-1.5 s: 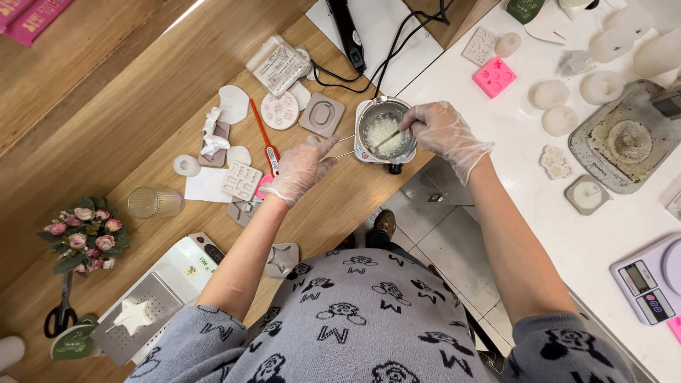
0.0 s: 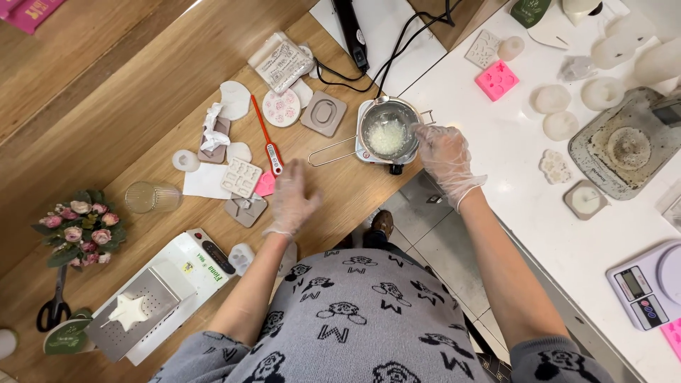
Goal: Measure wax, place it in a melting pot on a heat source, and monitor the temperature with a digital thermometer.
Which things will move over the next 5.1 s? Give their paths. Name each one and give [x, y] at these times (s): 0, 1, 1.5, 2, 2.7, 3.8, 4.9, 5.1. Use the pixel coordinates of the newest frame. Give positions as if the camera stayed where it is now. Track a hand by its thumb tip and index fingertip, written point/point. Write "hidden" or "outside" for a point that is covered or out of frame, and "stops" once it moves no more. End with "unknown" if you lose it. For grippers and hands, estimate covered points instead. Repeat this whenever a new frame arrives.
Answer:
thin gold stirring spoon: [404, 129] hidden hidden [407, 145] [402, 142] [405, 139] [410, 132] [394, 133]
left hand: [322, 195]/[303, 161] [342, 220]/[325, 172] [332, 162]/[319, 128] [345, 174]/[341, 157] [345, 167]/[338, 157] stops
right hand: [422, 129]/[413, 131] [423, 141]/[428, 152] [421, 153]/[420, 159] [420, 156]/[418, 154] [417, 151]/[409, 145] [417, 145]/[412, 142] [425, 140]/[425, 140] [402, 140]/[402, 140]

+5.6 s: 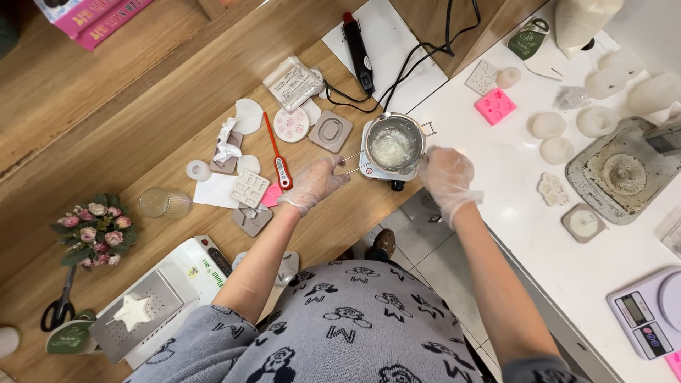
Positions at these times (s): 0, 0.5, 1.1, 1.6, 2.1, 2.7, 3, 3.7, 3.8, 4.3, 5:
thin gold stirring spoon: [411, 155] [403, 158] [410, 158] [409, 154] [413, 141] [407, 147] [411, 155] [406, 150] [410, 148] [407, 151] [399, 145]
left hand: [347, 180]/[344, 165] [349, 180]/[344, 166] [348, 180]/[344, 166] [347, 180]/[344, 165] [348, 181]/[345, 165] [349, 180]/[345, 165] [348, 179]/[344, 164] [347, 181]/[344, 165] [347, 181]/[345, 165] [348, 181]/[344, 163] [337, 184]/[328, 162]
right hand: [423, 164]/[428, 167] [415, 166]/[416, 168] [430, 160]/[428, 162] [430, 158]/[429, 157] [431, 149]/[429, 153] [423, 159]/[429, 165] [422, 161]/[431, 166] [420, 159]/[428, 172] [422, 159]/[430, 167] [419, 164]/[428, 171] [414, 158]/[421, 160]

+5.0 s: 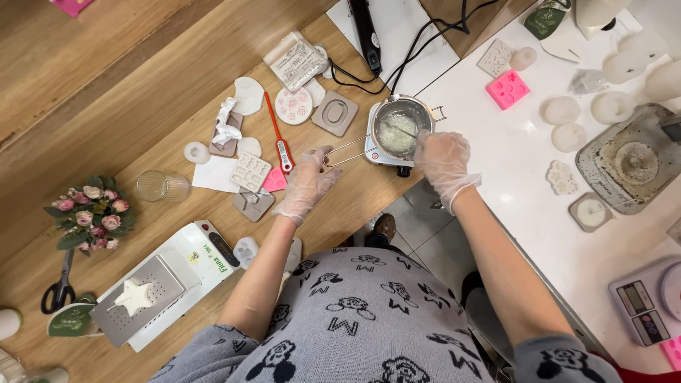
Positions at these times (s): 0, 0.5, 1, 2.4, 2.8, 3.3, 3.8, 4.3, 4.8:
steel melting pot with wire handle: [403, 128] [403, 128] [397, 130] [397, 130] [397, 130] [392, 128] [387, 133] stops
thin gold stirring spoon: [404, 132] [414, 146] [424, 140] [410, 151] [420, 140] [404, 147] [412, 133] [402, 140] [418, 137]
left hand: [340, 170]/[331, 148] [340, 169]/[338, 150] [330, 172]/[320, 172] [370, 185]/[370, 180] [348, 156]/[338, 128] [349, 160]/[345, 144] stops
right hand: [420, 145]/[427, 147] [431, 152]/[435, 152] [440, 150]/[440, 150] [428, 155]/[427, 153] [439, 148]/[440, 149] [416, 153]/[415, 150] [426, 139]/[424, 141] [415, 145]/[413, 143] [433, 144]/[433, 148]

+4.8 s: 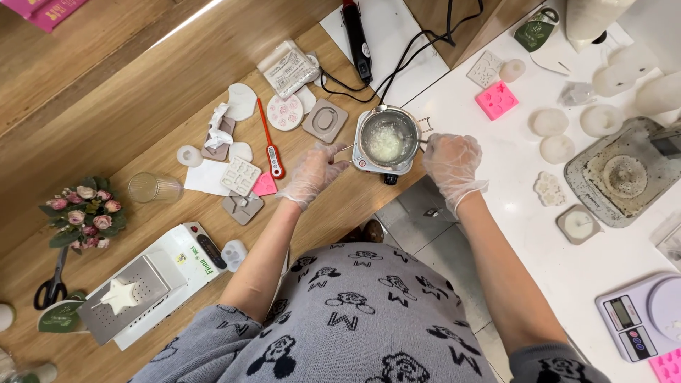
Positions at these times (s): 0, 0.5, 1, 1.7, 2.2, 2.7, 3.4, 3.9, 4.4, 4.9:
thin gold stirring spoon: [418, 140] [401, 157] [406, 154] [403, 158] [402, 151] [415, 138] [407, 149] [413, 142] [409, 150] [408, 150]
right hand: [433, 148]/[433, 151] [412, 165]/[416, 164] [418, 158]/[424, 155] [415, 166]/[420, 166] [415, 157]/[414, 156] [427, 147]/[427, 145] [426, 151]/[424, 151] [426, 149]/[425, 151] [429, 159]/[428, 158] [423, 155]/[420, 149]

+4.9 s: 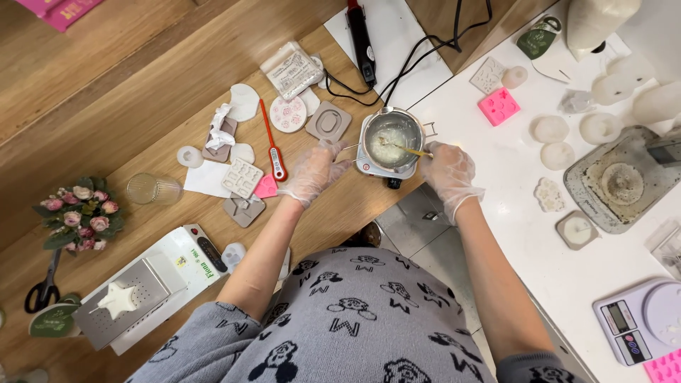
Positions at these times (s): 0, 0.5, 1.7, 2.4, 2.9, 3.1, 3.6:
red digital probe thermometer: [277, 163] [277, 163] [442, 147] [461, 124] stops
red thermometer probe sheath: [266, 122] [266, 122] [301, 96] [260, 132] stops
left hand: [348, 164]/[348, 144] [280, 143]/[271, 141] [319, 93]/[323, 100] [274, 133]/[275, 139] [277, 132]/[279, 138] stops
right hand: [425, 157]/[422, 151] [459, 158]/[461, 149] [451, 145]/[461, 139] [459, 119]/[464, 112] [471, 106]/[466, 112] stops

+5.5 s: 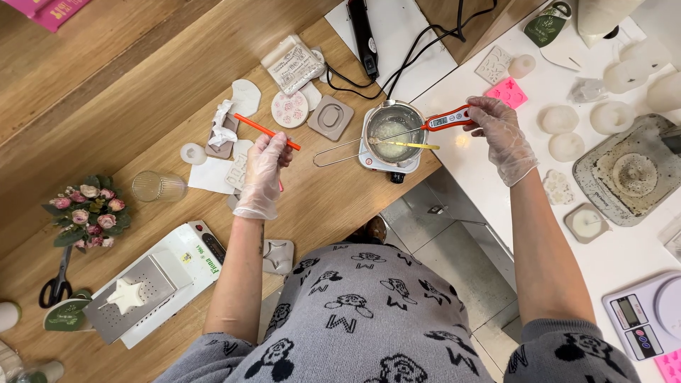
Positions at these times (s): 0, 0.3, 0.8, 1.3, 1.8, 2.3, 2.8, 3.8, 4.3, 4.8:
red digital probe thermometer: [449, 119] [451, 114] [420, 91] [399, 95] [351, 96] stops
red thermometer probe sheath: [267, 132] [270, 133] [290, 159] [294, 166] [300, 174] stops
left hand: [282, 133]/[284, 138] [285, 134]/[287, 139] [296, 169]/[291, 174] [392, 112]/[398, 70] [354, 96]/[352, 86] [346, 97]/[344, 89] stops
right hand: [470, 110]/[470, 101] [466, 112]/[470, 94] [429, 85]/[425, 69] [406, 93]/[397, 78] [427, 136]/[443, 135] [416, 151]/[413, 143] [429, 148]/[421, 142] [433, 148]/[426, 139] [433, 150]/[427, 142] [428, 143]/[421, 135]

